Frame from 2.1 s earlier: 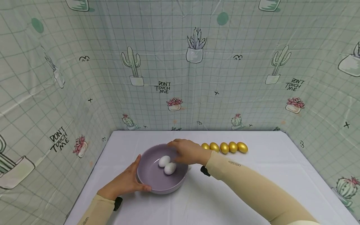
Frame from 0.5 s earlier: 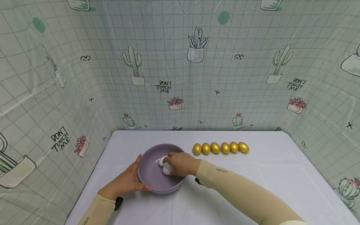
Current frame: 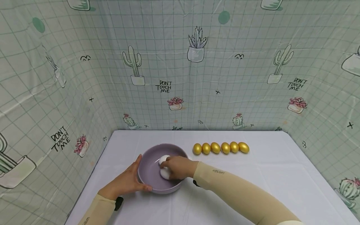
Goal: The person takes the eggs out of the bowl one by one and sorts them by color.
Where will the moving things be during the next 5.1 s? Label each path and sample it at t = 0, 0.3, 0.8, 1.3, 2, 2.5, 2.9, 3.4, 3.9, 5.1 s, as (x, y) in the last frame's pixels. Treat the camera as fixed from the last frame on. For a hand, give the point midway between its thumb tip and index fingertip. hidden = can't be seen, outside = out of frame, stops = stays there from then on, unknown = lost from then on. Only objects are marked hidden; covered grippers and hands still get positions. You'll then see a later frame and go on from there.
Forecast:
white egg: (165, 173) (165, 173) (165, 173) (166, 171) (166, 169) (168, 165) (177, 155) (190, 148) (202, 150) (205, 161)
right hand: (166, 172) (166, 173) (166, 174) (166, 172) (166, 169) (169, 165) (177, 155) (190, 148) (202, 150) (205, 159)

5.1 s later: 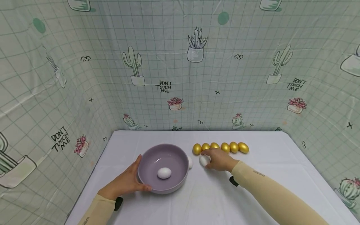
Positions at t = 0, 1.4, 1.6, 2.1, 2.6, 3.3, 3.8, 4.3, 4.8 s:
right hand: (205, 160) (207, 154) (206, 151) (193, 146) (179, 150) (169, 161) (164, 170) (162, 173) (163, 173)

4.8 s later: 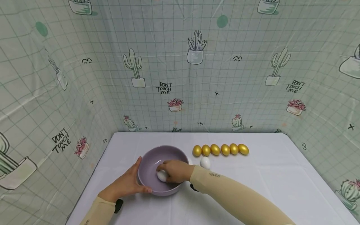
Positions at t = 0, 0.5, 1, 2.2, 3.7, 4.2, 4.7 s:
white egg: (163, 176) (162, 176) (163, 172) (189, 149) (220, 160) stops
right hand: (164, 174) (163, 175) (162, 171) (189, 149) (220, 159) stops

